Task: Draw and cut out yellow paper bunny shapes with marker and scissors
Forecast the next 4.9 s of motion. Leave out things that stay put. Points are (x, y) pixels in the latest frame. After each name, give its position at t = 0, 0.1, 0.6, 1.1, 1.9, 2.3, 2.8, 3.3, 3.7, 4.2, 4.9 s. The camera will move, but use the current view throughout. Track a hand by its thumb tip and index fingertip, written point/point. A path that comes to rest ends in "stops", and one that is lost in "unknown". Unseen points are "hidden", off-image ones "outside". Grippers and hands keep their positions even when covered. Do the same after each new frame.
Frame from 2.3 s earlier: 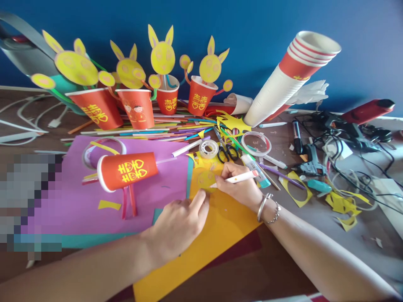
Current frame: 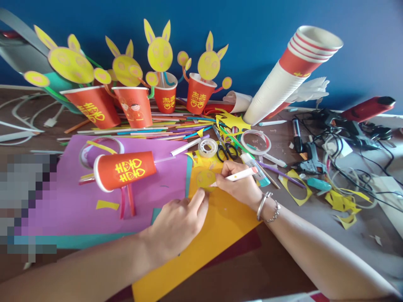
white marker with pink end: (236, 177) (236, 177) (235, 176) (236, 176) (253, 177) (257, 210) (246, 226) (307, 184) (185, 151) stops
round yellow paper bunny face: (205, 178) (205, 178) (205, 178) (205, 178) (205, 178) (205, 178) (205, 178) (205, 178) (205, 178) (204, 177) (204, 160)
left hand: (186, 211)/(202, 200) (186, 210)/(202, 200) (187, 210)/(203, 199) (186, 210)/(202, 199) (193, 208)/(201, 202) (183, 137)/(208, 134) (220, 197)/(227, 157) unknown
right hand: (216, 175)/(229, 181) (216, 175)/(229, 181) (215, 174)/(227, 181) (216, 174)/(228, 180) (225, 162)/(232, 169) (236, 176)/(242, 181) (208, 200)/(220, 202) (240, 162)/(232, 160) (217, 157)/(206, 150) (210, 177)/(207, 178) (225, 148)/(216, 148)

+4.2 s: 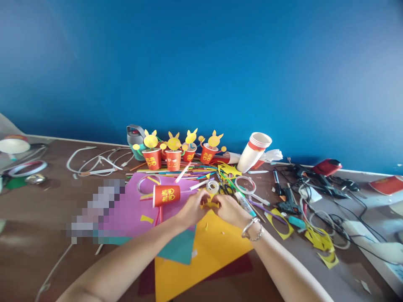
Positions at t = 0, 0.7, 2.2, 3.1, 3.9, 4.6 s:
round yellow paper bunny face: (210, 207) (210, 193) (201, 186) (201, 186) (201, 186) (207, 188)
black-handled scissors: hidden (222, 188) (213, 194) (214, 194) (214, 194) (219, 191)
left hand: (210, 205)/(209, 198) (208, 191)/(204, 193) (200, 185)/(199, 182) (201, 186)/(199, 183) (201, 185)/(200, 183) (206, 189)/(205, 191)
right hand: (214, 205)/(212, 206) (222, 185)/(218, 185) (208, 198)/(207, 194) (207, 201)/(207, 196) (207, 200)/(208, 196) (211, 193)/(214, 195)

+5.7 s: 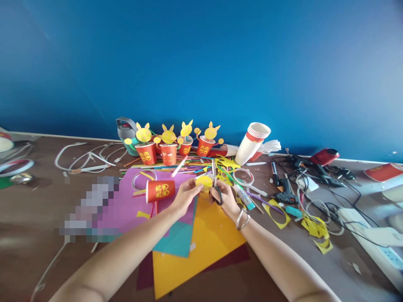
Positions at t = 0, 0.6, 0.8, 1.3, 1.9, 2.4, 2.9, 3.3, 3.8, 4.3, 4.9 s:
round yellow paper bunny face: (204, 182) (199, 179) (200, 179) (200, 179) (198, 177) (212, 187) (215, 182) (208, 182) (209, 185) (211, 213) (211, 213)
black-handled scissors: (215, 185) (210, 188) (210, 188) (210, 189) (220, 179) (223, 179) (230, 175) (225, 178) (222, 180) (227, 179) (225, 186)
left hand: (204, 186)/(203, 185) (200, 181)/(198, 182) (201, 182)/(199, 182) (201, 182)/(199, 182) (199, 179)/(198, 179) (208, 184)/(209, 174) (208, 187)/(204, 179) (202, 185)/(200, 184) (202, 185)/(200, 185) (202, 199)/(200, 201) (206, 200)/(208, 196)
right hand: (207, 189)/(211, 190) (201, 195)/(204, 190) (201, 196)/(204, 192) (202, 195)/(204, 192) (211, 183)/(214, 180) (213, 183)/(214, 178) (216, 179)/(219, 174) (214, 182)/(216, 177) (212, 185)/(215, 181) (218, 182)/(222, 180) (220, 187)/(224, 179)

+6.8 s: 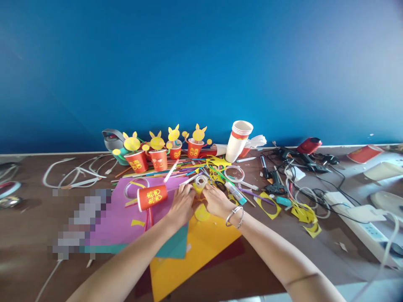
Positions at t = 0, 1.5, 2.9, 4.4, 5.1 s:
small yellow paper bunny ear: (198, 191) (191, 184) (189, 183) stops
left hand: (200, 202)/(198, 199) (193, 185)/(191, 186) (190, 186)/(190, 186) stops
right hand: (205, 201)/(201, 199) (232, 190)/(233, 182) (203, 191)/(204, 194) (201, 193)/(199, 187) (201, 190)/(200, 189)

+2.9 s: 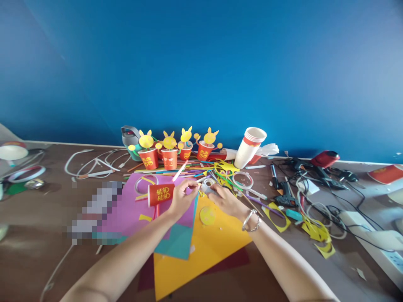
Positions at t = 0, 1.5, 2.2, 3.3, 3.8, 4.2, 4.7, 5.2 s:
small yellow paper bunny ear: (197, 185) (196, 185) (197, 184) (196, 184) (204, 196) (193, 180) (200, 188) (195, 182)
left hand: (198, 187)/(198, 188) (198, 186)/(197, 187) (198, 185)/(196, 186) (195, 185)/(195, 187) (201, 192)/(202, 194) (193, 180)/(192, 182) (203, 189)/(201, 191) (195, 182)/(194, 183)
right hand: (211, 194)/(211, 197) (208, 195)/(206, 189) (209, 193)/(208, 191) (206, 190)/(205, 192) (205, 189)/(207, 191) (208, 185)/(207, 191) (206, 190)/(209, 192) (207, 189)/(206, 192)

